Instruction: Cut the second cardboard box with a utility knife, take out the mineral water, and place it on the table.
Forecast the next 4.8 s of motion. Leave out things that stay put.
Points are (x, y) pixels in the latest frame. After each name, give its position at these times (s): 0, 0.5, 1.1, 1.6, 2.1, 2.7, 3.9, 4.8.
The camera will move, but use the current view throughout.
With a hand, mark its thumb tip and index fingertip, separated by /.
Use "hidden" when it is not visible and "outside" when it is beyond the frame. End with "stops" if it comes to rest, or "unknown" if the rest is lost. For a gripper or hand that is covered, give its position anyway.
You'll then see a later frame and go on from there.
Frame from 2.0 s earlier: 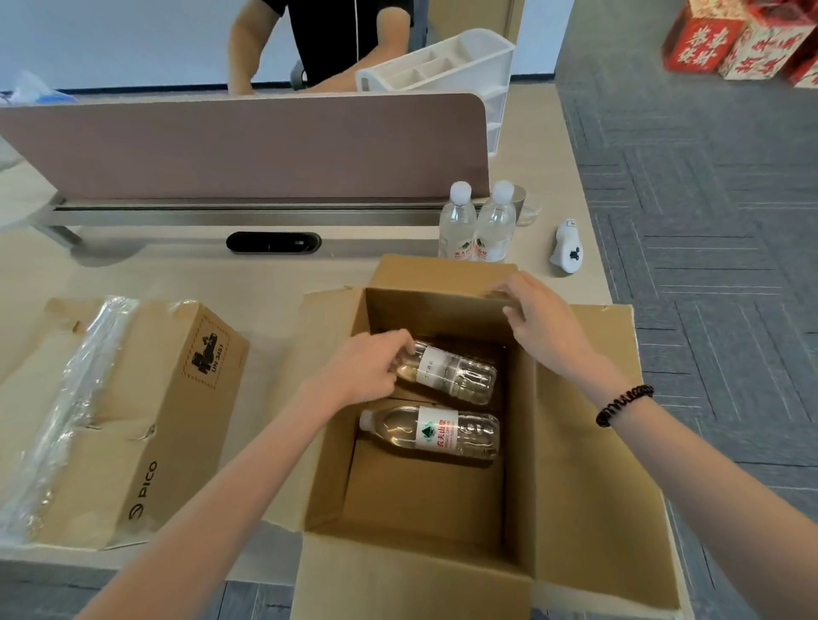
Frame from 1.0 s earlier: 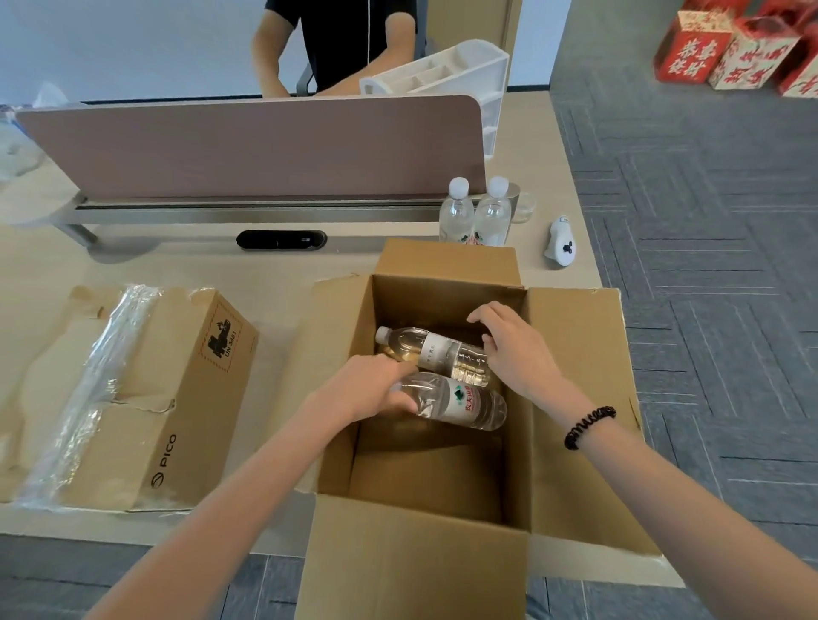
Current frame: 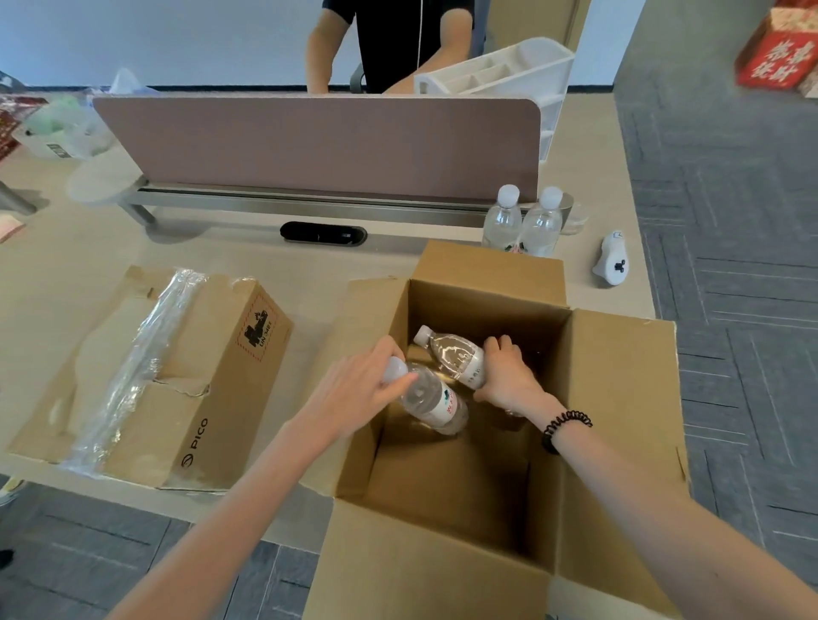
open cardboard box: (467, 424) (467, 424) (467, 424) (467, 424) (467, 424) (467, 424) (463, 423) (447, 402)
mineral water bottle: (428, 396) (415, 335) (408, 202) (411, 210) (416, 224) (420, 216) stops
mineral water bottle: (458, 358) (480, 304) (474, 192) (460, 232) (453, 241) (461, 241) (475, 196) (475, 196)
left hand: (417, 372)/(399, 367) (389, 315)/(367, 320) (374, 172)/(349, 193) (407, 191)/(384, 195) (415, 210)/(400, 209) (430, 197)/(419, 188) (427, 259)/(423, 257) (611, 447)/(563, 396)
right hand: (475, 399)/(485, 354) (467, 343)/(490, 299) (452, 223)/(491, 187) (446, 241)/(470, 217) (444, 249)/(466, 231) (444, 241)/(467, 240) (487, 275)/(484, 267) (638, 419)/(633, 382)

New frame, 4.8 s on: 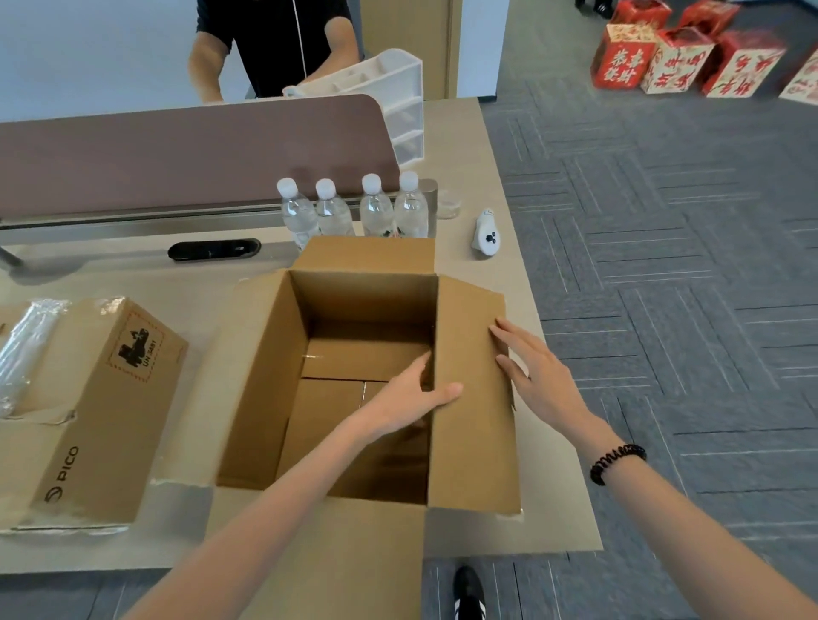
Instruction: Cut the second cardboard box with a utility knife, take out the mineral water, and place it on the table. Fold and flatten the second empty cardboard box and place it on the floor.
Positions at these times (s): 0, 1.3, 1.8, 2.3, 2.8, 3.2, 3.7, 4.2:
open cardboard box: (358, 390) (320, 379) (326, 324) (291, 374) (324, 369) (336, 388) (327, 402) (324, 409)
yellow utility knife: hidden (487, 340) (451, 311) (424, 361) (431, 354) (426, 353) (377, 357) (320, 320)
left hand: (468, 380)/(439, 351) (406, 344)/(413, 330) (270, 313)/(284, 306) (182, 363)/(213, 366) (168, 379)/(208, 376) (192, 385)/(222, 400) (166, 391)/(193, 406) (217, 363)/(212, 334)
right hand: (499, 356)/(491, 326) (503, 347)/(490, 345) (455, 330)/(447, 326) (422, 376)/(424, 368) (429, 369)/(430, 363) (428, 367)/(427, 362) (385, 368)/(386, 359) (324, 333)/(321, 322)

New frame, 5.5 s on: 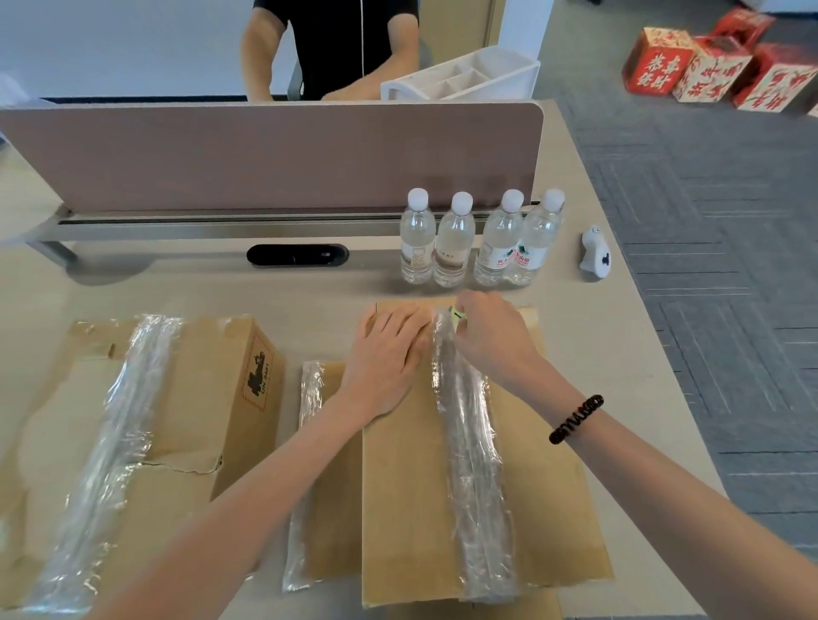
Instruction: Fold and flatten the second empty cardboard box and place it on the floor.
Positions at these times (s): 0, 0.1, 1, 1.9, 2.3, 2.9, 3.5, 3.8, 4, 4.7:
yellow utility knife: (458, 314) (457, 313) (463, 330) (474, 419) (475, 426) (481, 476) (495, 485) (503, 474) (506, 501) (541, 589)
left hand: (421, 334)/(426, 316) (420, 333)/(425, 315) (421, 333)/(427, 314) (424, 358)/(429, 321) (434, 451)/(440, 407) (436, 475)/(440, 423) (437, 438)/(444, 398) (438, 422)/(446, 385) stops
right hand: (466, 315)/(464, 307) (464, 314)/(463, 309) (468, 332)/(468, 323) (485, 425)/(480, 405) (488, 431)/(482, 414) (498, 488)/(488, 466) (514, 494)/(500, 471) (517, 482)/(505, 461) (529, 519)/(513, 495) (556, 602)/(538, 572)

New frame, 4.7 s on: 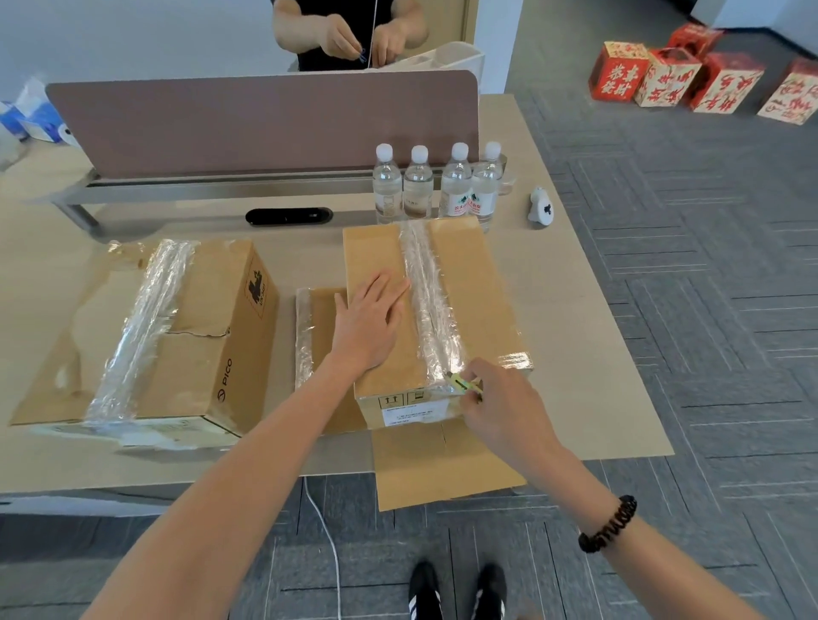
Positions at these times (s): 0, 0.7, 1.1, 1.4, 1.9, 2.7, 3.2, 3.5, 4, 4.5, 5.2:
yellow utility knife: (464, 384) (465, 395) (484, 389) (458, 409) (447, 406) (490, 386) (502, 401) (478, 371) (455, 364) (454, 357) (454, 369)
left hand: (398, 299)/(405, 275) (420, 388)/(406, 331) (416, 388)/(399, 334) (416, 387)/(399, 335) (415, 376)/(390, 344) (415, 374)/(401, 342) (413, 379)/(397, 339) (416, 368)/(393, 331) (414, 370)/(403, 333) stops
right hand: (473, 387)/(463, 375) (476, 400)/(466, 382) (497, 393)/(491, 391) (475, 419)/(474, 409) (462, 417)/(457, 403) (498, 400)/(502, 399) (512, 406)/(517, 405) (493, 371)/(477, 358) (473, 368)/(462, 364) (476, 365)/(463, 358) (477, 373)/(467, 371)

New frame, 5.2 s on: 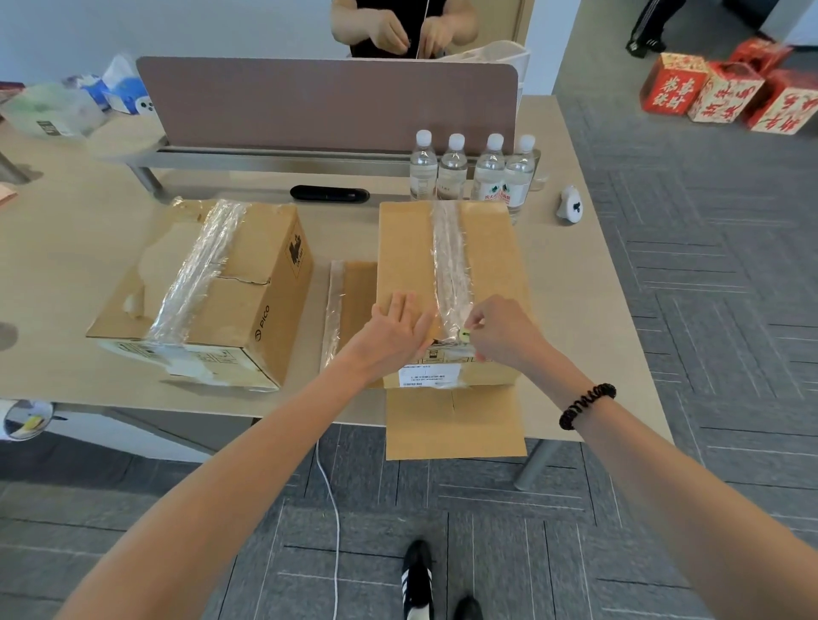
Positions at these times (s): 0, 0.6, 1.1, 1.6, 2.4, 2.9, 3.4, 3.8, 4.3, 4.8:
yellow utility knife: (467, 331) (471, 375) (494, 322) (467, 222) (448, 190) (443, 191) (444, 191) (454, 192) (467, 193) (460, 170)
left hand: (433, 331)/(426, 301) (428, 341)/(418, 306) (426, 325)/(421, 303) (422, 224)/(419, 229) (426, 208)/(420, 201) (427, 208)/(419, 201) (425, 206)/(418, 202) (424, 207)/(419, 202) (425, 208)/(420, 203) (426, 205)/(429, 203)
right hand: (487, 335)/(478, 335) (489, 376)/(472, 375) (512, 316)/(493, 312) (480, 217)/(467, 217) (457, 189)/(458, 190) (451, 188)/(450, 190) (450, 188)/(450, 188) (462, 189)/(461, 188) (475, 188)/(474, 187) (465, 174)/(463, 177)

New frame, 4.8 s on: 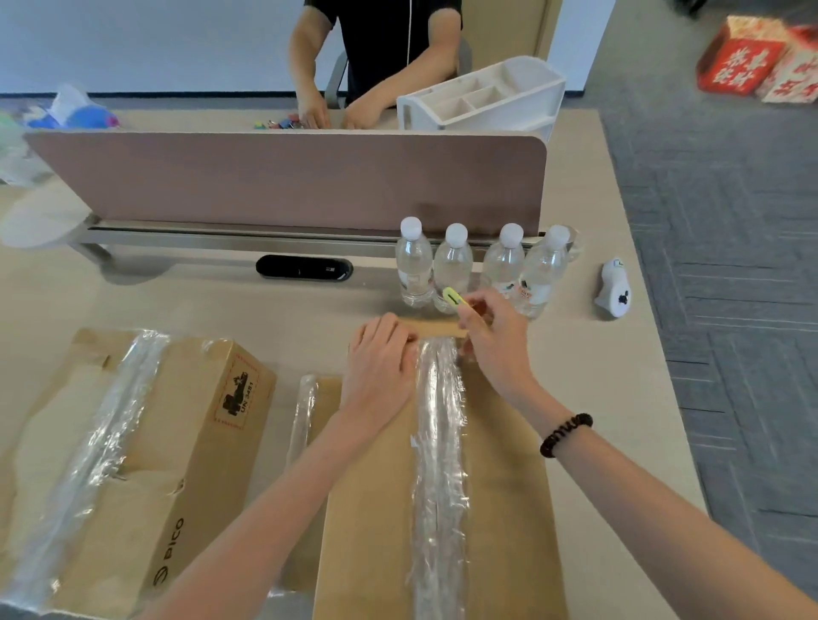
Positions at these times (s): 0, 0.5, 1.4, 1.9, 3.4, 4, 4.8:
open cardboard box: (438, 476) (438, 476) (441, 469) (438, 473) (439, 474) (430, 470) (392, 467)
yellow utility knife: (456, 302) (453, 315) (466, 304) (451, 345) (447, 353) (468, 347) (454, 341)
left hand: (409, 345)/(412, 343) (420, 320)/(412, 338) (425, 316)/(413, 332) (421, 337)/(421, 337) (427, 344)/(424, 338) (410, 313)/(402, 315) (271, 317)/(275, 341)
right hand: (463, 308)/(460, 312) (455, 319)/(454, 318) (473, 308)/(468, 312) (455, 354)/(454, 344) (449, 355)/(454, 353) (473, 357)/(465, 352) (459, 363)/(457, 348)

